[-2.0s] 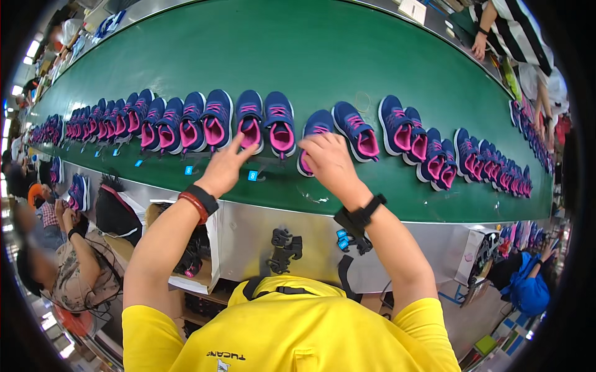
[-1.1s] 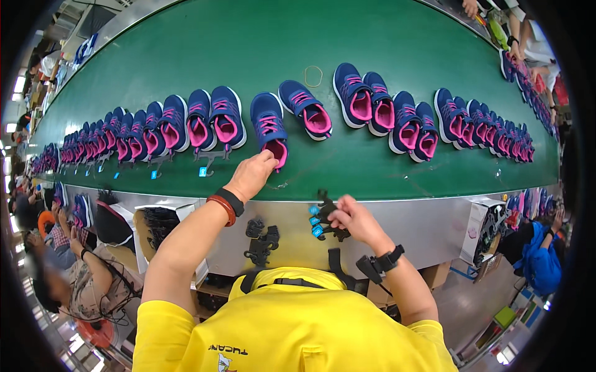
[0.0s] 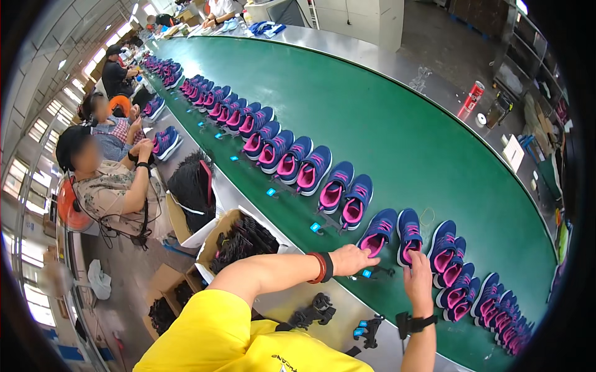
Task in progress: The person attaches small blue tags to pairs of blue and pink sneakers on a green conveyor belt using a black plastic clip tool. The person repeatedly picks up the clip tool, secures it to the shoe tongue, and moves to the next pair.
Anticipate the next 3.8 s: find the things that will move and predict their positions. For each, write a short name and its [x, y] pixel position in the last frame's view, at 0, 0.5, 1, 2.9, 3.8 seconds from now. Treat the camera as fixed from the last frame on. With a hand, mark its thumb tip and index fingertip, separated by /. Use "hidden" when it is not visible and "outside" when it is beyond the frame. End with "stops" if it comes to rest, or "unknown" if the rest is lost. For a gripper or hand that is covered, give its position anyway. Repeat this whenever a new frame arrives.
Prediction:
navy and pink sneaker: [409, 236] [400, 245] [405, 239] [397, 233] [397, 233]
navy and pink sneaker: [442, 246] [442, 246] [442, 246] [419, 251] [419, 256]
black plastic hanger clip with blue tag: [369, 329] [369, 329] [369, 329] [408, 298] [418, 291]
left hand: [360, 265]/[374, 261] [353, 259]/[364, 259] [354, 258]/[361, 258] [403, 277]/[406, 276] [402, 285]/[410, 281]
right hand: [407, 271]/[410, 255] [386, 275]/[390, 267] [385, 268]/[387, 266] [409, 306]/[409, 299] [438, 286]/[442, 276]

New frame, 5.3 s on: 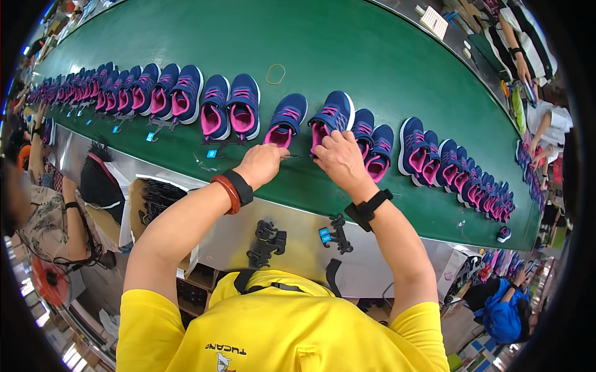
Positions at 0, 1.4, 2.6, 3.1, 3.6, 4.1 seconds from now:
navy and pink sneaker: [332, 119] [314, 128] stops
navy and pink sneaker: [360, 132] [348, 142] [343, 147] [338, 148] [344, 147] [344, 148]
black plastic hanger clip with blue tag: [292, 156] [293, 170] stops
black plastic hanger clip with blue tag: [335, 233] [358, 230] [351, 194] [353, 190] [354, 199] [354, 199]
black plastic hanger clip with blue tag: [337, 238] [337, 238] [337, 238] [337, 238] [373, 218] [413, 197]
left hand: [280, 159]/[285, 156] [330, 177]/[338, 176] [321, 188]/[343, 180] [322, 186]/[337, 181] [329, 181]/[349, 175] [396, 166]/[405, 162]
right hand: [320, 160]/[321, 154] [348, 238]/[352, 235] [370, 190]/[371, 179] [360, 190]/[362, 186] [367, 215]/[377, 212] [403, 200]/[396, 204]

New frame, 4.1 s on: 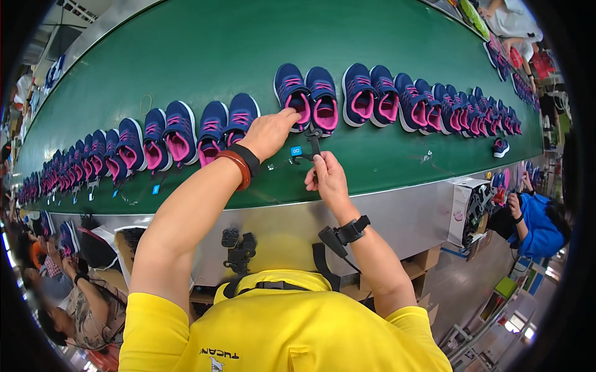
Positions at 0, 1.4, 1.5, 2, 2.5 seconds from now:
navy and pink sneaker: [292, 96] [279, 113] stops
navy and pink sneaker: [321, 100] [324, 105] [323, 105] [323, 105] [315, 115]
black plastic hanger clip with blue tag: [311, 152] [304, 149] [305, 147] [302, 151] [299, 159]
left hand: [286, 125]/[297, 116] [282, 154]/[291, 145] [283, 153]/[291, 146] [283, 155]/[289, 148] [265, 179]/[286, 148]
right hand: [314, 157]/[311, 165] [326, 146]/[327, 137] [326, 146]/[328, 137] [321, 143]/[319, 140] [335, 163]/[329, 143]

